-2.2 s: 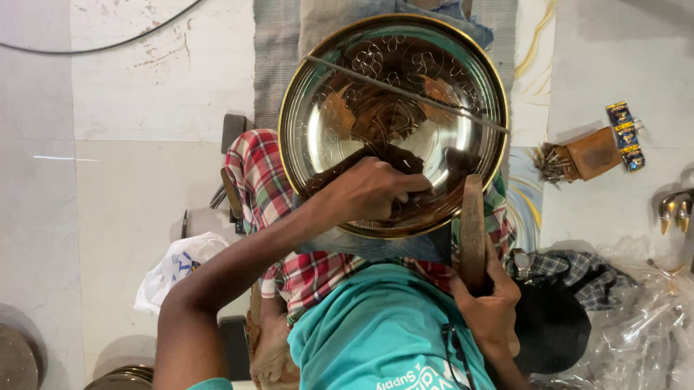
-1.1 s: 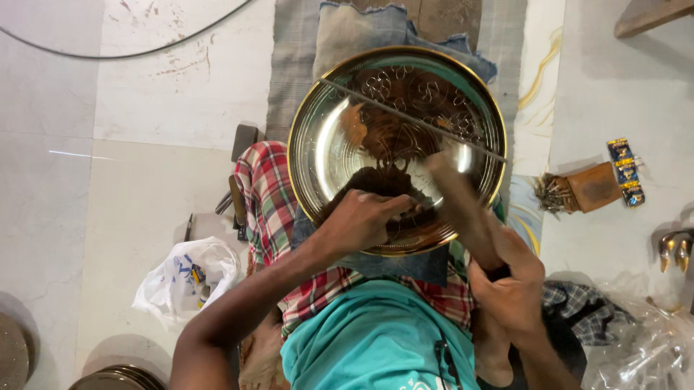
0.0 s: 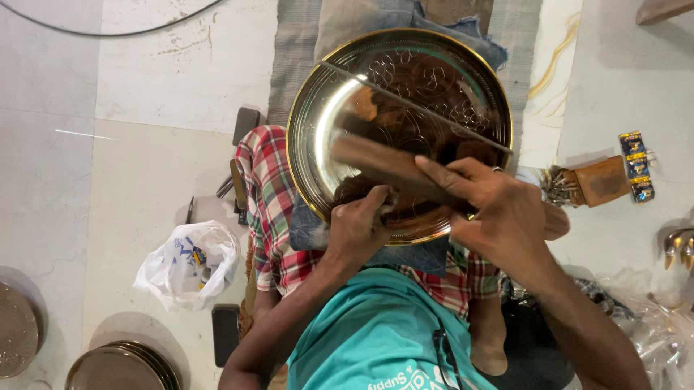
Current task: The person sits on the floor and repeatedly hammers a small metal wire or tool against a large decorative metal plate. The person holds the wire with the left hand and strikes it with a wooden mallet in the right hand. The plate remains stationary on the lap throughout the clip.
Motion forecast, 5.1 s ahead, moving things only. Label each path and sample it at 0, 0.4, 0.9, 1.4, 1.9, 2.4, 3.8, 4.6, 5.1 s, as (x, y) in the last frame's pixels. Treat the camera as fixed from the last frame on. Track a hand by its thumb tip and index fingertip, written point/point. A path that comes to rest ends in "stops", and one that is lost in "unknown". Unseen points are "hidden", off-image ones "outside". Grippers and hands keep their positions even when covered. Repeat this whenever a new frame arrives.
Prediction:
wooden mallet stick: (445, 182) (432, 176) (418, 176) (398, 170) (462, 200) (487, 254) (477, 252) (481, 215) (444, 180)
small metal punch: (387, 204) (365, 209) (372, 210) (375, 212) (382, 212) (407, 213) (403, 209) (379, 209) (369, 214)
left hand: (378, 217)/(389, 190) (368, 222)/(373, 192) (369, 214)/(371, 198) (374, 222)/(377, 199) (382, 222)/(392, 200) (393, 221)/(413, 209) (391, 218)/(420, 203) (374, 218)/(388, 194) (370, 226)/(365, 201)
right hand: (457, 219)/(421, 154) (443, 218)/(425, 150) (433, 203)/(394, 151) (426, 206)/(376, 151) (463, 229)/(432, 173) (470, 292)/(488, 247) (454, 282)/(474, 243) (486, 236)/(471, 184) (454, 214)/(395, 155)

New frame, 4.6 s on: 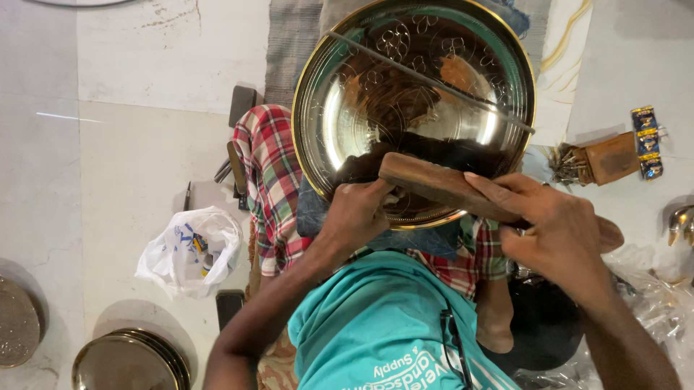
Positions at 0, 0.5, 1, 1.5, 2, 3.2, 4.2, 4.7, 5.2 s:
wooden mallet stick: (497, 202) (463, 167) (431, 152) (448, 163) (446, 165) (502, 226) (478, 238) (500, 267) (492, 246)
small metal punch: (388, 196) (378, 201) (372, 189) (388, 195) (391, 196) (425, 199) (425, 198) (425, 201) (419, 200)
left hand: (382, 205)/(398, 181) (379, 213)/(374, 188) (377, 201)/(376, 173) (384, 200)/(388, 178) (386, 203)/(392, 179) (414, 211)/(439, 191) (401, 202)/(443, 197) (398, 199)/(446, 198) (415, 212)/(437, 195)
right hand: (500, 222)/(487, 169) (472, 202)/(412, 140) (454, 190)/(417, 123) (462, 193)/(428, 136) (462, 202)/(416, 139) (477, 262)/(499, 221) (463, 272)/(492, 232) (477, 280)/(506, 258) (475, 275)/(498, 241)

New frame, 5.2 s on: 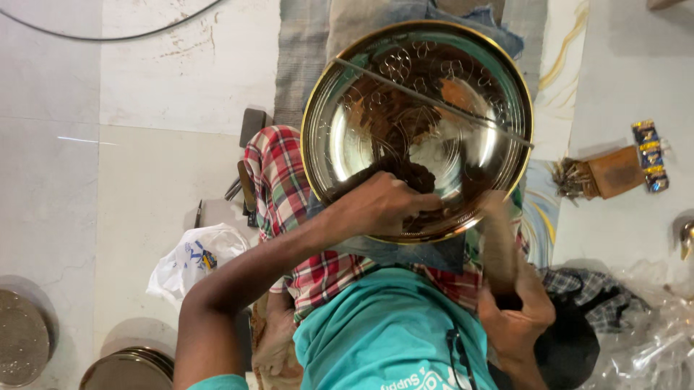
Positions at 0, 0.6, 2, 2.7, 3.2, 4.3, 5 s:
wooden mallet stick: (500, 255) (487, 246) (488, 208) (484, 183) (470, 177) (433, 177) (480, 232)
small metal punch: (425, 209) (413, 194) (405, 201) (383, 208) (381, 215) (386, 211) (424, 196)
left hand: (421, 221)/(443, 204) (398, 211)/(423, 183) (387, 216)/(405, 191) (384, 221)/(384, 197) (386, 219)/(382, 200) (387, 217)/(386, 193) (399, 206)/(434, 185)
right hand: (484, 284)/(506, 249) (485, 278)/(508, 236) (493, 247)/(487, 197) (493, 212)/(445, 155) (465, 217)/(406, 168) (436, 209)/(381, 151) (463, 271)/(490, 226)

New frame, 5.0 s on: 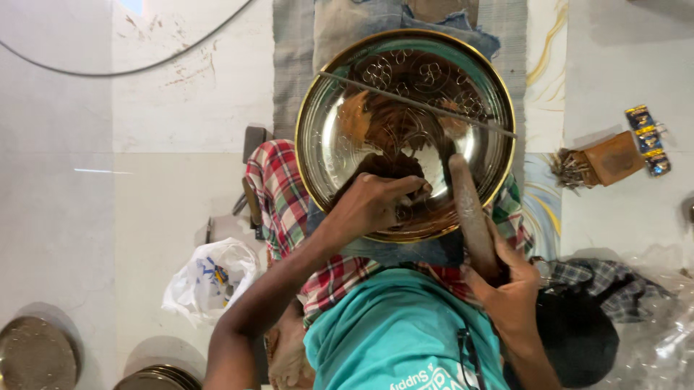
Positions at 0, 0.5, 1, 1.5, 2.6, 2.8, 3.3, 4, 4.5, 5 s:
wooden mallet stick: (476, 225) (490, 244) (477, 263) (503, 265) (472, 187) (463, 187) (452, 174) (478, 213) (537, 216) (563, 158)
small metal punch: (416, 194) (415, 198) (422, 202) (416, 202) (379, 208) (383, 207) (393, 195) (409, 196) (358, 165) (303, 158)
left hand: (393, 205)/(425, 182) (395, 201)/(435, 188) (403, 202)/(441, 200) (398, 196)/(443, 198) (383, 214)/(384, 182) (382, 208)/(385, 181) (389, 208)/(398, 179) (390, 213)/(415, 187) (359, 166)/(367, 156) (315, 158)/(302, 148)
right hand: (462, 266)/(485, 218) (483, 270)/(514, 232) (480, 294)/(507, 259) (478, 288)/(507, 252) (467, 215)/(418, 155) (469, 212)/(417, 160) (464, 208)/(443, 158) (491, 247)/(501, 197) (489, 246)/(503, 221) (503, 180)/(520, 178)

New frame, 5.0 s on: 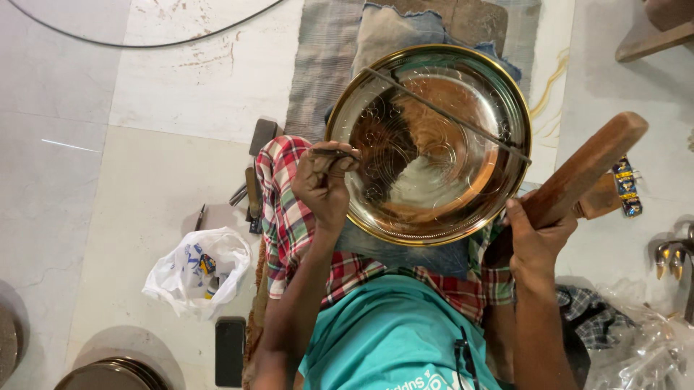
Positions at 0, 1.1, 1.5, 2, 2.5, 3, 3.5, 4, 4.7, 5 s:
wooden mallet stick: (566, 186) (543, 183) (537, 191) (521, 200) (457, 154) (474, 182) (457, 171) (494, 237) (506, 263) (481, 241)
small metal punch: (334, 153) (287, 149) (290, 128) (380, 194) (397, 207) (393, 223) (402, 213) (418, 218) (428, 220) (420, 215)
left hand: (346, 155)/(336, 143) (304, 154)/(291, 136) (301, 138)/(292, 117) (394, 207)/(391, 181) (396, 219)/(398, 194) (397, 223)/(397, 205) (400, 231)/(409, 211) (412, 231)/(427, 216) (408, 225)/(436, 218) (401, 225)/(427, 210)
right hand: (510, 201)/(525, 201) (500, 195)/(517, 189) (493, 200)/(505, 194) (516, 245)/(504, 202) (464, 198)/(462, 133) (464, 222)/(414, 183) (480, 207)/(452, 139) (506, 272)/(497, 216) (486, 289)/(508, 263) (491, 276)/(495, 228)

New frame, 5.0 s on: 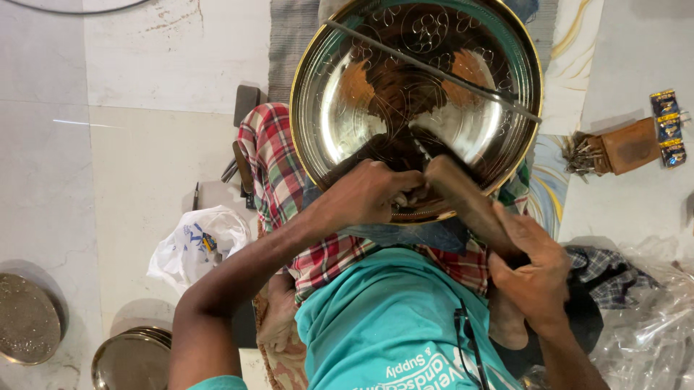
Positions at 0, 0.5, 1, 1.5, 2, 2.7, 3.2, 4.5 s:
wooden mallet stick: (483, 217) (489, 202) (479, 223) (481, 236) (477, 200) (442, 161) (468, 154) (443, 131)
small metal punch: (413, 192) (403, 191) (411, 188) (413, 194) (389, 193) (373, 198) (372, 204) (382, 189)
left hand: (392, 203)/(421, 186) (385, 204)/(405, 187) (394, 203)/(416, 188) (393, 205)/(423, 191) (378, 207)/(394, 183) (381, 201)/(373, 182) (378, 207)/(375, 188) (379, 198)/(383, 172)
right hand: (493, 254)/(498, 203) (506, 242)/(491, 183) (469, 263)/(489, 211) (482, 268)/(503, 227) (489, 234)/(474, 179) (448, 184)/(383, 136) (455, 201)/(397, 154) (446, 158)/(398, 98)

